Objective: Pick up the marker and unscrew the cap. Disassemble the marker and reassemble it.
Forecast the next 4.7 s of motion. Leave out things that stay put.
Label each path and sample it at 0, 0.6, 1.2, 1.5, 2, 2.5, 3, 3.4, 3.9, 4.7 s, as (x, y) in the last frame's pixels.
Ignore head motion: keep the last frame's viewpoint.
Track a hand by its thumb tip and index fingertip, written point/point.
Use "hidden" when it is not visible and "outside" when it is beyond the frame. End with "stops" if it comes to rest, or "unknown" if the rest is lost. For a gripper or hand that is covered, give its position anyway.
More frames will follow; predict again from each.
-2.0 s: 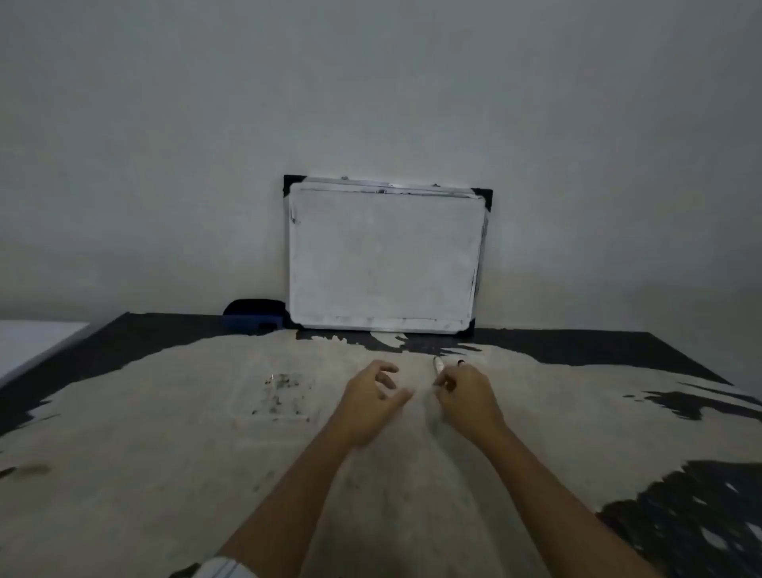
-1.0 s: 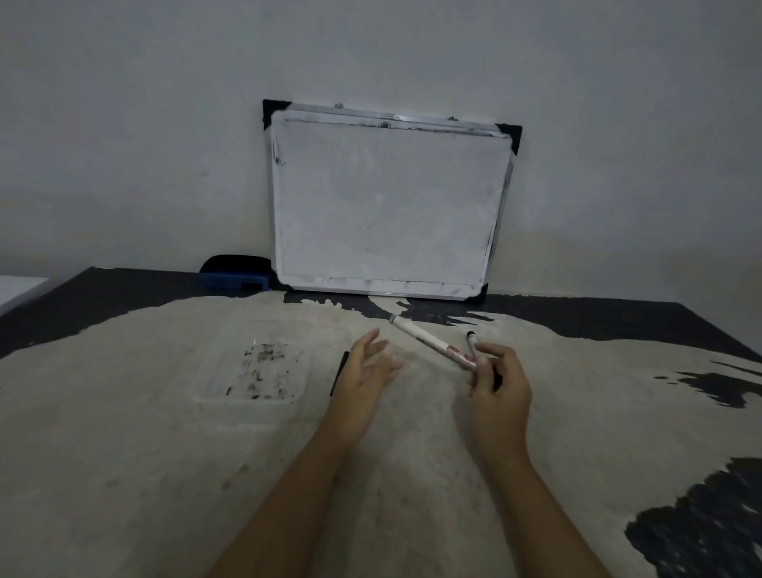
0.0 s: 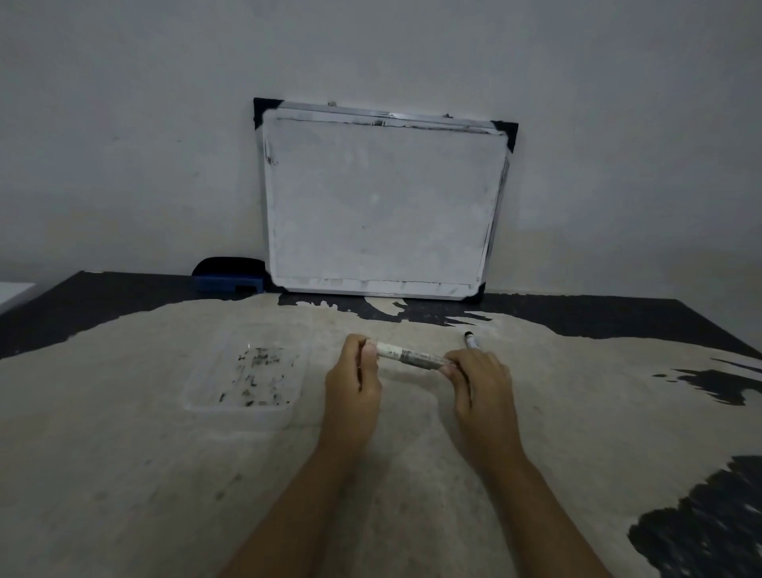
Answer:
white marker with red label and black cap: (419, 360) (471, 344) (458, 352) (436, 366) (452, 358) (494, 354) (471, 353) (445, 344) (444, 358) (442, 353)
small white marker end plug: (373, 348) (396, 357) (395, 384) (433, 400) stops
black ink cartridge: hidden hidden hidden hidden hidden hidden hidden (375, 363) (383, 354) (272, 350)
left hand: (373, 343)/(381, 359) (398, 357)/(398, 360) (400, 378)/(390, 364) (391, 350)/(401, 351) (396, 356)/(416, 358) (378, 350)/(405, 352) (409, 367)/(417, 355) (396, 360)/(398, 348) (410, 352)/(411, 339) (265, 346)/(267, 339)
right hand: (447, 362)/(437, 367) (477, 362)/(484, 354) (465, 365)/(474, 351) (439, 369)/(442, 358) (435, 353)/(433, 355) (461, 350)/(456, 350) (463, 347)/(454, 345) (457, 356)/(489, 308) (439, 367)/(438, 343) (435, 366)/(444, 338)

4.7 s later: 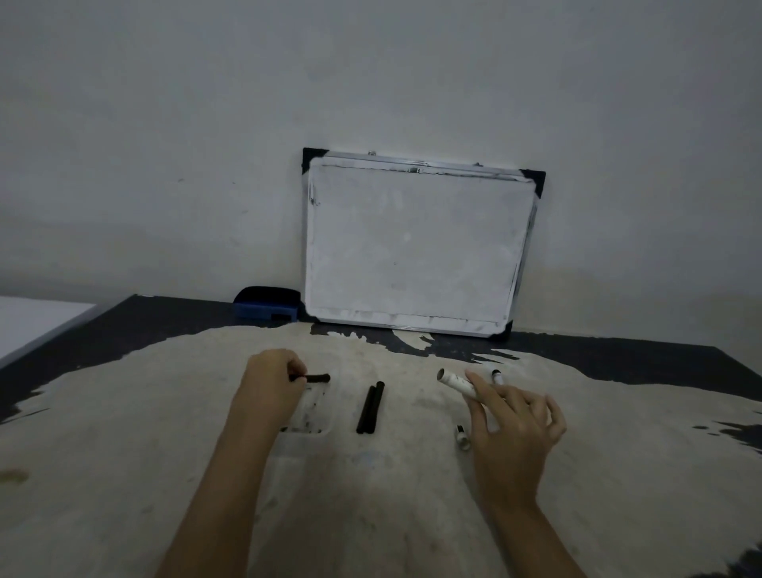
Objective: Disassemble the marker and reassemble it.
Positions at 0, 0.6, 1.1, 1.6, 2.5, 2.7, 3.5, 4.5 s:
white marker with red label and black cap: (472, 390) (462, 386) (447, 384) (331, 329) (332, 327) (328, 318) (351, 332) (317, 330)
black ink cartridge: (310, 378) (313, 399) stops
black ink cartridge: (366, 410) (366, 410) (366, 410) (366, 410) (356, 404) (398, 365) (408, 399) (439, 321)
left hand: (301, 373)/(303, 367) (427, 372)/(424, 347) (446, 377)/(449, 368) (319, 318)/(316, 305) (324, 315)/(321, 303) (326, 305)/(328, 295) (353, 317)/(356, 308) (342, 323)/(360, 297)
right hand: (464, 403)/(473, 376) (462, 394)/(463, 372) (450, 396)/(469, 361) (365, 408)/(367, 404) (356, 422)/(369, 428) (406, 378)/(411, 393) (415, 397)/(417, 399) (459, 333)/(456, 329)

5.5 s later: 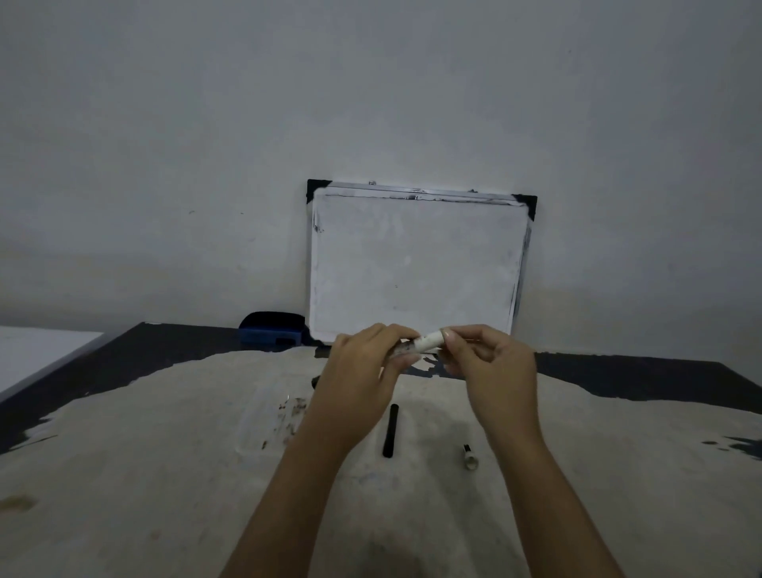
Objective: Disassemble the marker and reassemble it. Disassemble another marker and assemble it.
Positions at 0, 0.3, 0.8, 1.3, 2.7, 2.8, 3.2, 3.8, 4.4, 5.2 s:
white marker with red label and black cap: (395, 352) (384, 364) (365, 386) (372, 374) (409, 365) (415, 374) (490, 433) stops
small white marker end plug: (469, 458) (469, 458) (466, 443) (436, 366) (391, 299) (395, 314) (481, 394) stops
gray marker with black cap: (497, 423) (497, 423) (497, 423) (497, 423) (497, 423) (497, 423) (497, 423) (501, 415) (437, 371) (437, 396)
small black marker end cap: (497, 391) (497, 391) (497, 391) (497, 391) (497, 391) (497, 391) (497, 391) (499, 391) (412, 345) (394, 380)
left hand: (418, 350)/(422, 336) (408, 355)/(413, 342) (398, 382)/(403, 368) (406, 375)/(415, 358) (406, 329)/(408, 329) (411, 344)/(409, 338) (418, 415)/(392, 388) (417, 429)/(394, 392) (396, 378)/(402, 363) (395, 383)/(409, 373)
right hand: (446, 330)/(441, 328) (463, 390)/(455, 386) (453, 429)/(457, 434) (442, 360)/(435, 364) (409, 378)/(407, 375) (411, 380)/(412, 384) (492, 426)/(505, 414) (516, 413)/(525, 430) (451, 389)/(441, 392) (437, 404)/(427, 419)

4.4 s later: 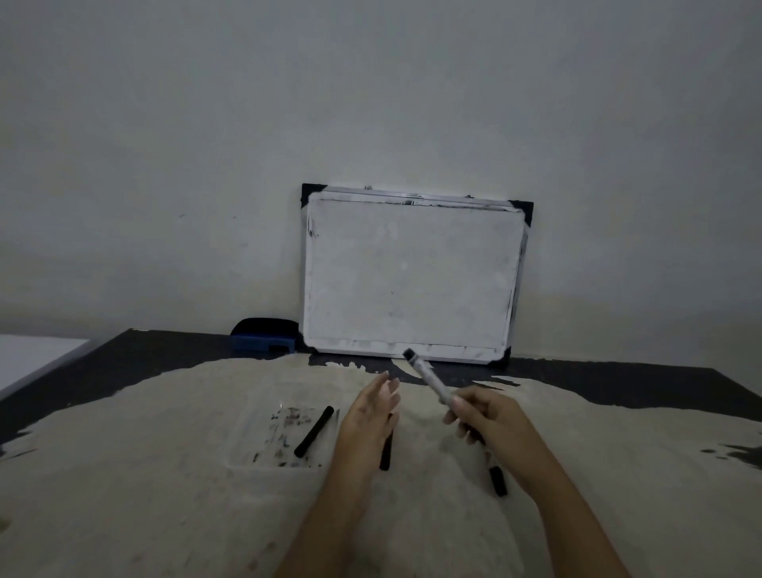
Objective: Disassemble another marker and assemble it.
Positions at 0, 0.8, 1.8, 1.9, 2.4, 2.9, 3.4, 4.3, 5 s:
gray marker with black cap: (445, 394) (440, 420) (490, 400) (487, 406) (489, 353) (474, 384) (461, 411) (471, 403) (496, 393)
small black marker end cap: (410, 355) (391, 393) (450, 466) (450, 467) (522, 543) stops
black ink cartridge: hidden hidden hidden hidden hidden hidden hidden (423, 428) (419, 408)
left hand: (393, 388)/(399, 372) (392, 394)/(406, 383) (456, 458)/(457, 445) (458, 453)/(455, 430) (401, 398)/(432, 398) (409, 405)/(436, 406) (409, 409)/(436, 406) (418, 421)/(432, 410) (411, 410)/(414, 399)
right hand: (450, 400)/(439, 402) (434, 415)/(424, 431) (486, 411)/(490, 404) (483, 418)/(487, 407) (494, 355)/(487, 348) (479, 384)/(472, 378) (473, 393)/(465, 389) (491, 396)/(479, 388) (506, 408)/(506, 391)

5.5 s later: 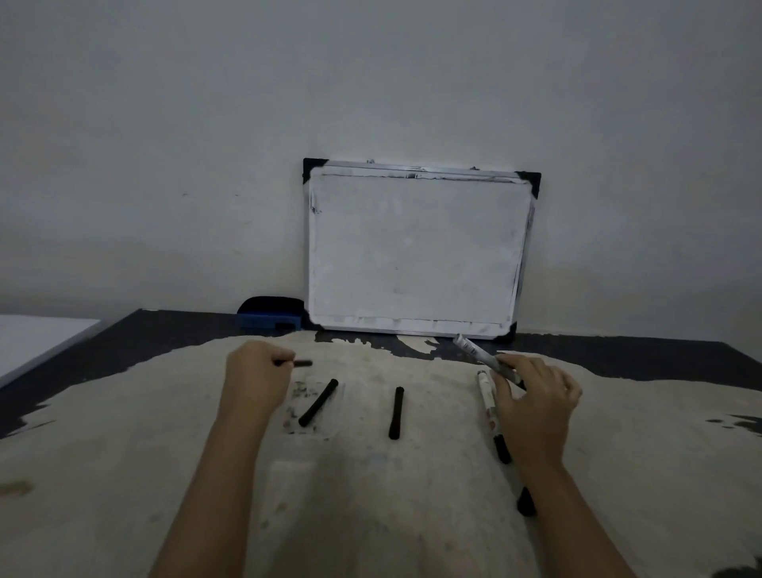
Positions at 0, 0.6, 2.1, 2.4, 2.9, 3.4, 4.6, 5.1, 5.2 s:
gray marker with black cap: (493, 362) (419, 338) (345, 334) (353, 342) (380, 347) (394, 373) (383, 369) (379, 375) (379, 374)
small black marker end cap: (525, 503) (525, 503) (525, 503) (525, 503) (525, 503) (525, 503) (525, 503) (494, 428) (488, 414)
black ink cartridge: (289, 364) hidden hidden hidden (297, 406) stops
black ink cartridge: (396, 412) (396, 412) (423, 331) (434, 340) (440, 337) hidden hidden hidden hidden
left hand: (285, 356)/(290, 347) (404, 326)/(396, 312) (384, 334)/(386, 309) (395, 345)/(402, 320) (421, 343)/(426, 321) (435, 374)/(437, 352) (419, 367)/(417, 345) (415, 373)/(413, 352) (415, 372)/(415, 351)
right hand: (494, 374)/(499, 361) (417, 358)/(420, 338) (451, 334)/(438, 325) (451, 332)/(440, 326) (441, 322)/(418, 300) (502, 464)/(516, 453) (440, 414)/(428, 407) (435, 470)/(435, 449) (437, 441)/(436, 432)

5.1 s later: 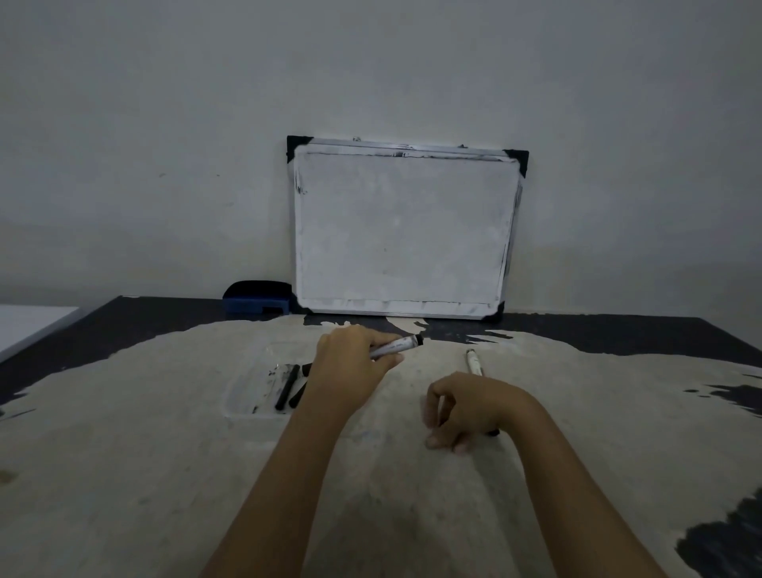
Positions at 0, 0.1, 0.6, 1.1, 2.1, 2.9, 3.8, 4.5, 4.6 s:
gray marker with black cap: (369, 354) (369, 353) (375, 343) (375, 341) (372, 337) (372, 337) stops
small black marker end cap: (484, 400) (478, 387) (450, 323) (437, 317) (442, 304) (448, 298) (433, 312) stops
left hand: (405, 351)/(403, 330) (405, 350)/(405, 330) (415, 340)/(415, 321) (412, 335)/(412, 316) (409, 331)/(407, 304) (410, 331)/(409, 306) (413, 332)/(411, 306) (415, 329)/(416, 303) (415, 327)/(418, 303)
right hand: (426, 444)/(426, 425) (428, 417)/(427, 408) (449, 309)/(445, 308) (447, 316)/(448, 306) (444, 317)/(437, 292) (440, 311)/(446, 292) (438, 313)/(443, 309) stops

